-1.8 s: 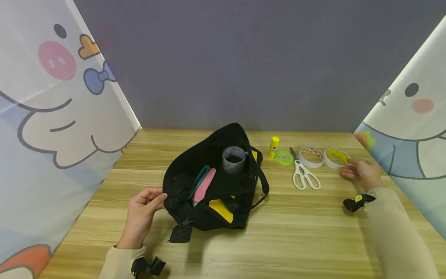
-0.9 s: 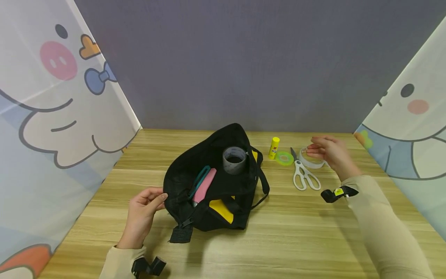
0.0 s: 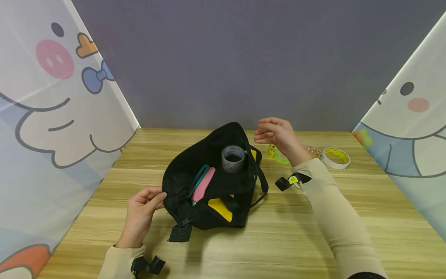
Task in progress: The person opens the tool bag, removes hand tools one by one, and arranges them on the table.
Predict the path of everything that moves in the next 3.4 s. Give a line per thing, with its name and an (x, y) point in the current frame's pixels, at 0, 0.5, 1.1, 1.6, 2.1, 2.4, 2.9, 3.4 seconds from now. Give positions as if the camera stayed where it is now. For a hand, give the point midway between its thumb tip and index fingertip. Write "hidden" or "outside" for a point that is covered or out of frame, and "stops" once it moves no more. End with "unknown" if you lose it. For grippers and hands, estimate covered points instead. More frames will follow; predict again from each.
wide clear tape roll: (233, 158) (233, 158) (233, 158) (233, 163) (227, 167) (225, 168) (222, 166) (217, 157)
right hand: (259, 122) (225, 118) (211, 147) (219, 158) (219, 169) (219, 172) (218, 161) (214, 150)

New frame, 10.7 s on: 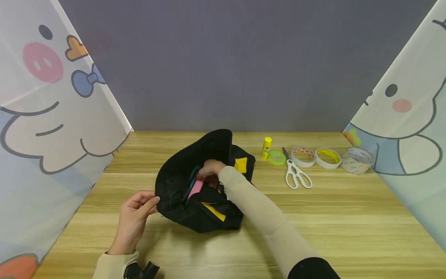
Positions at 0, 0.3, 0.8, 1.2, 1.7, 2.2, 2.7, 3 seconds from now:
pink utility knife: hidden (199, 185) (203, 183) (204, 180) (205, 175) (208, 168) (214, 157) (224, 151)

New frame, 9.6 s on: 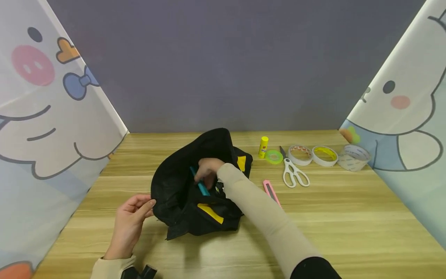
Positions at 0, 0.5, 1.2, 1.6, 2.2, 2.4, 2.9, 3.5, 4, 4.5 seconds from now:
teal utility knife: (201, 184) (204, 180) (208, 166) (211, 155) (249, 150) (263, 153) (285, 175) (288, 196) (285, 202) (284, 205)
right hand: (195, 183) (199, 179) (209, 165) (212, 154) (251, 149) (266, 152) (289, 173) (292, 196) (287, 200) (286, 198)

